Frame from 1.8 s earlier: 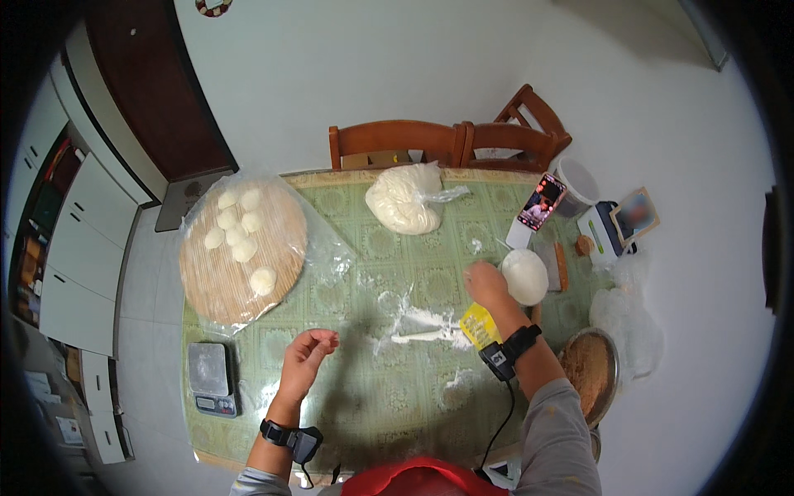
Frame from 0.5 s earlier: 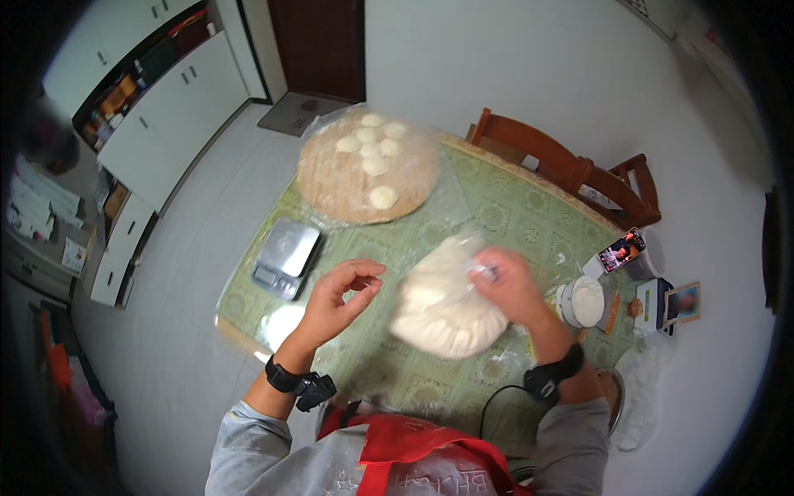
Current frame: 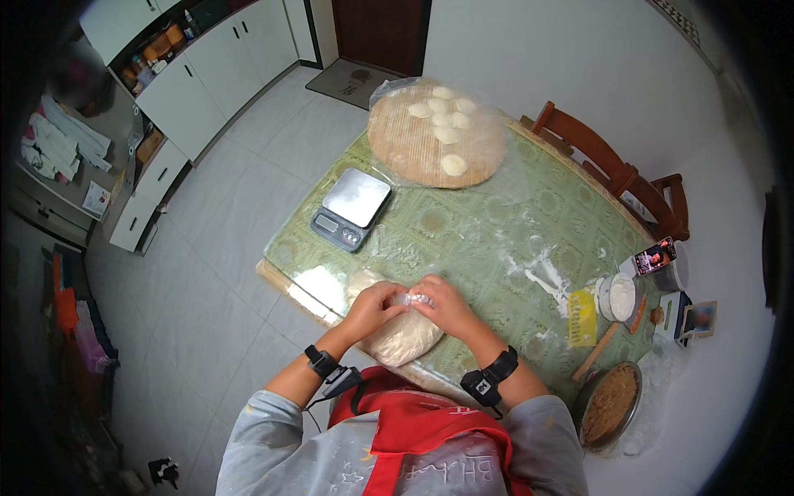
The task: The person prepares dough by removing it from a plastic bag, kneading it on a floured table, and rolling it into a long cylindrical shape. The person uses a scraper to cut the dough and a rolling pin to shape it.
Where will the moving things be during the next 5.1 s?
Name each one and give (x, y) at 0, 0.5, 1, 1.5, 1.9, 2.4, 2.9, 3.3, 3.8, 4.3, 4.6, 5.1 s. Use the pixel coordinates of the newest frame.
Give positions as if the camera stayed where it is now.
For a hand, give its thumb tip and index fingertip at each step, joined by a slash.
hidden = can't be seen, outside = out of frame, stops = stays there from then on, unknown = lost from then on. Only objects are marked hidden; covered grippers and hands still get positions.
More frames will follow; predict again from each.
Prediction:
clear plastic bag: (399, 322) (399, 324) (409, 318) (403, 321) (402, 323) (405, 324) (403, 318) (391, 321) (389, 320) (400, 320) (405, 289) (446, 268)
large lump of dough: (399, 330) (398, 332) (405, 330) (397, 331) (398, 333) (401, 334) (404, 328) (400, 334) (408, 323) (407, 325) (397, 292) (431, 271)
left hand: (407, 310)/(406, 293) (408, 306)/(409, 298) (414, 305)/(407, 300) (389, 300)/(385, 298) (396, 304)/(390, 299) (393, 300)/(394, 289) (324, 245)/(336, 251) (348, 257)/(353, 239) (398, 305)/(391, 281) (373, 254)/(378, 264) (386, 234)/(389, 255) (409, 208)/(413, 221)
right hand: (414, 305)/(415, 294) (423, 306)/(427, 300) (469, 281)/(468, 279) (428, 310)/(429, 305) (419, 312)/(429, 308) (430, 299)/(437, 297) (487, 330)/(489, 330) (423, 336)/(427, 311) (375, 350)/(393, 343) (429, 352)/(445, 357) (454, 315)/(462, 317) (536, 303)/(542, 294)

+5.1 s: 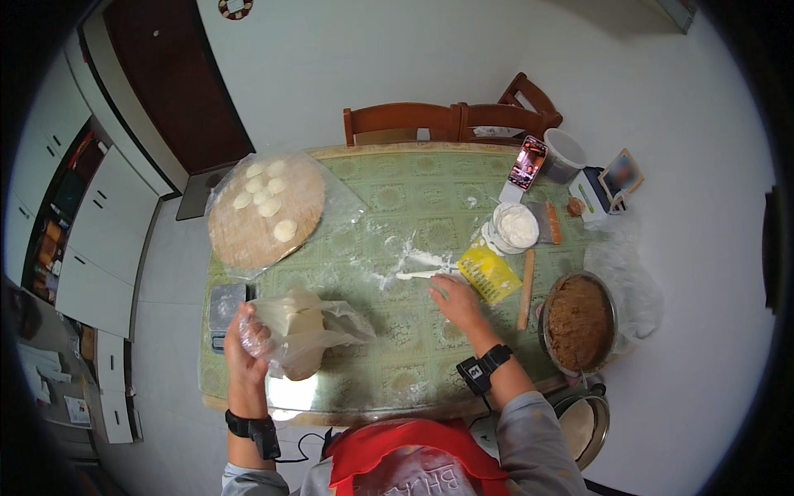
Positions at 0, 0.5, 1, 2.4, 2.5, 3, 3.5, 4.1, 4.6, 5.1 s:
clear plastic bag: (304, 329) (299, 329) (290, 337) (317, 349) (321, 346) (320, 319) (313, 322) (366, 313) (383, 292) (404, 199)
large lump of dough: (298, 337) (299, 334) (288, 332) (325, 337) (331, 329) (320, 302) (316, 300) (353, 296) (383, 292) (383, 292)
left hand: (238, 305)/(246, 313) (225, 311)/(235, 316) (266, 344)/(251, 310) (302, 347)/(304, 345) (304, 340)/(312, 340) (310, 316)/(325, 312) (301, 315)/(312, 307) (346, 314)/(351, 319) (314, 252)/(343, 260) (287, 147)/(327, 143)
right hand: (427, 294)/(431, 282) (404, 360)/(393, 338) (321, 344)/(310, 329) (340, 369)/(343, 331) (336, 370)/(343, 329) (329, 333)/(342, 296) (342, 368)/(338, 367) (395, 298)/(398, 310) (469, 260)/(464, 285) (554, 149)/(536, 182)

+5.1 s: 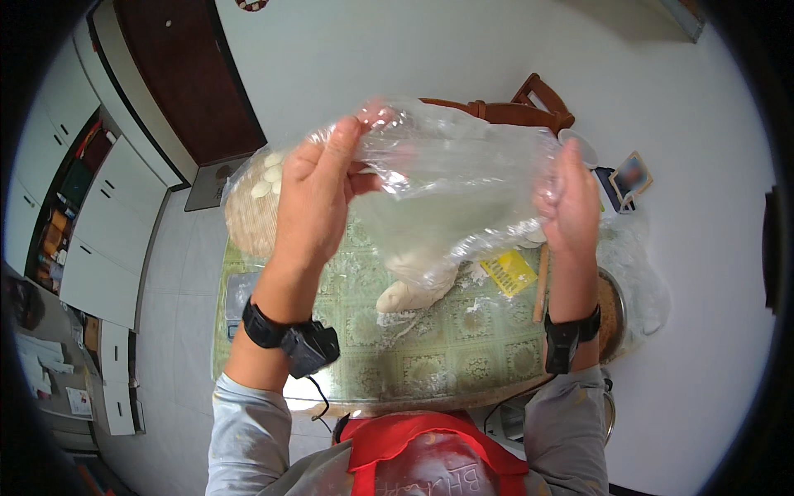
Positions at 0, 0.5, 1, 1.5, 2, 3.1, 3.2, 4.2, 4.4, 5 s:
clear plastic bag: (447, 186) (481, 171) (481, 166) (467, 164) stops
large lump of dough: (418, 280) (418, 280) (417, 262) (405, 268) (413, 285) (424, 273) (423, 263) (421, 316) (431, 260) (424, 223)
left hand: (346, 127)/(381, 127) (370, 213)/(359, 200) (408, 304)/(375, 274) (385, 281)/(372, 272) (395, 323)/(371, 284) (413, 312)/(414, 261) (414, 298)/(413, 248) (407, 371)/(419, 323) (416, 260)/(399, 225) (407, 245)/(416, 215)
right hand: (583, 147)/(566, 176) (554, 161)/(543, 152) (492, 161)/(490, 165) (431, 269)/(427, 268) (452, 303)/(459, 294) (416, 305)/(421, 258) (417, 287)/(422, 243) (427, 362)/(424, 320) (449, 250)/(463, 222) (424, 225)/(429, 209)

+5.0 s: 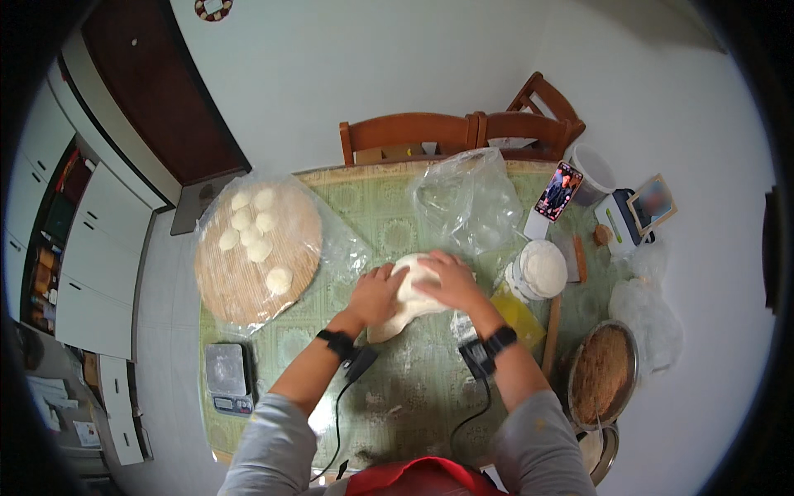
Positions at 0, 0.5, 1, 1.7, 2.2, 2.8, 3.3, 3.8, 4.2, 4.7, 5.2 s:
large lump of dough: (414, 291) (415, 386) (375, 426) (412, 367) (410, 360) (403, 367) (404, 364) (401, 362) (401, 359) (390, 373) (390, 375)
smaller wedge of dough: hidden hidden hidden hidden hidden hidden hidden hidden hidden (445, 338) (455, 326)
yellow plastic dough scraper: (519, 320) (519, 320) (519, 320) (514, 324) (511, 312) (426, 369) (399, 359) (386, 332) (388, 337) (404, 349) (423, 374)
left hand: (397, 305)/(406, 270) (390, 421)/(383, 394) (375, 415)/(365, 397) (419, 407)/(414, 360) (409, 391)/(384, 338) (419, 389)/(380, 341) (420, 385)/(386, 341) (419, 382)/(386, 340) (411, 375)/(381, 338) (410, 374)/(379, 339) (403, 374)/(373, 344)
right hand: (416, 287)/(421, 262) (436, 406)/(444, 360) (392, 428)/(398, 410) (500, 350)/(514, 331) (503, 332)/(508, 302) (448, 375)/(458, 373) (419, 365)/(429, 365) (418, 351)/(422, 350) (416, 349)/(416, 347) (425, 343)/(429, 342) (435, 370)/(445, 373)

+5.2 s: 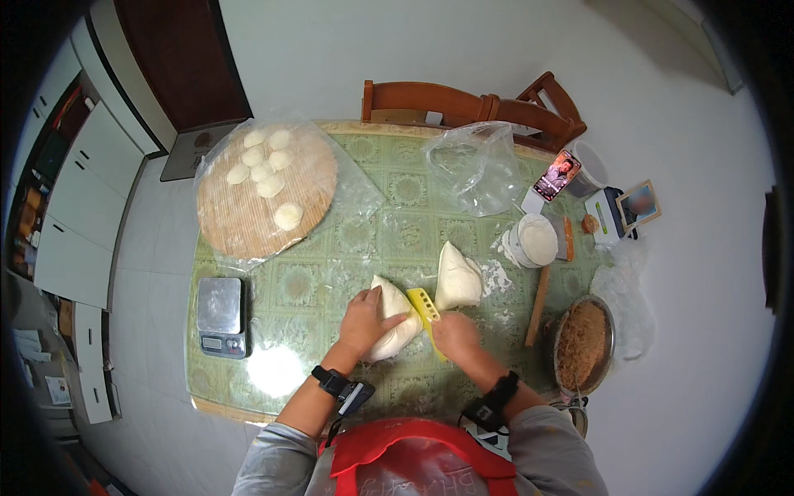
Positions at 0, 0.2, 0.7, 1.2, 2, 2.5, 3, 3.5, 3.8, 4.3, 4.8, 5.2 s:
clear plastic bag: (475, 169) (475, 169) (475, 169) (475, 169) (475, 169) (475, 169) (475, 169) (475, 169) (480, 170) (473, 183) (465, 195) (459, 200)
large lump of dough: (390, 320) (386, 322) (389, 317) (364, 295) (394, 310) (381, 304) (448, 283) (477, 276) (462, 275) (441, 223) (455, 180) (455, 190)
yellow plastic dough scraper: (427, 317) (410, 279) (463, 337) (487, 354) stops
left hand: (404, 319)/(375, 288) (388, 304)/(365, 289) (391, 343)/(361, 299) (355, 286)/(349, 267) (399, 318)/(366, 276) (374, 291)/(374, 284) (439, 278)/(441, 249) (434, 179)/(434, 159) (441, 165)/(443, 153) (399, 193)/(429, 177) (408, 213)/(423, 183) (437, 205)/(446, 165)
right hand: (433, 320)/(441, 324) (417, 284)/(421, 291) (476, 355)/(479, 349) (477, 381)/(490, 359) (401, 342)/(404, 329) (393, 308)/(393, 315) (485, 289)/(456, 268) (501, 282)/(483, 266) (481, 272)/(463, 259) (463, 207)/(440, 201) (436, 236)/(452, 213) (480, 215)/(483, 212)

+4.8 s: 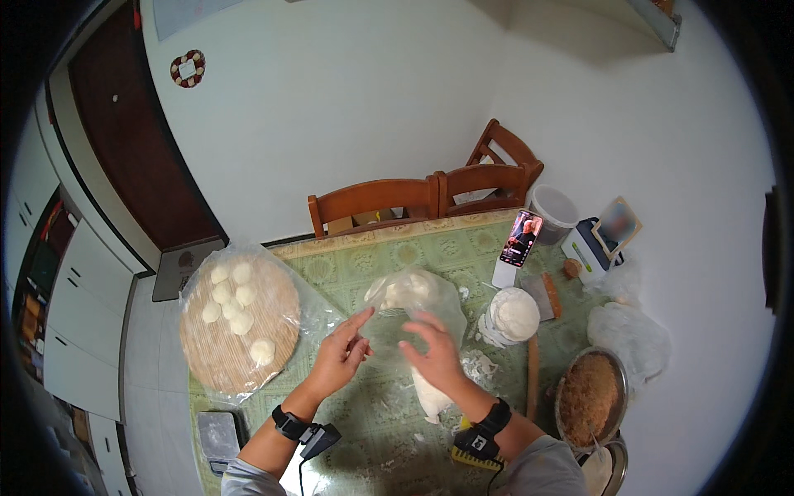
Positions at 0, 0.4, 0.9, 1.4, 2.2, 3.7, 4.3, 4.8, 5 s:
clear plastic bag: (416, 310) (414, 314) (418, 304) (433, 304) (412, 310) (426, 266) stops
large lump of dough: (404, 294) (408, 301) (415, 311) (434, 302) (403, 309) (428, 272) stops
smaller wedge of dough: (431, 394) (431, 394) (431, 394) (431, 394) (431, 394) (431, 394) (379, 405) (403, 450) (406, 444)
yellow plastic dough scraper: (474, 449) (474, 449) (474, 449) (474, 449) (474, 449) (474, 449) (474, 449) (488, 443) (504, 431)
left hand: (362, 342)/(370, 310) (386, 329)/(384, 289) (417, 297)/(412, 287) (425, 302)/(442, 287) (417, 293)/(418, 303) (361, 402)/(366, 399) (342, 428)/(338, 418) (400, 474)/(393, 437) (402, 458)/(395, 421)
right hand: (401, 351)/(413, 323) (441, 318)/(444, 313) (420, 309)/(422, 294) (402, 331)/(400, 317) (433, 300)/(429, 291) (445, 335)/(452, 324) (383, 410)/(385, 383) (460, 453)/(462, 431) (487, 450)/(489, 431)

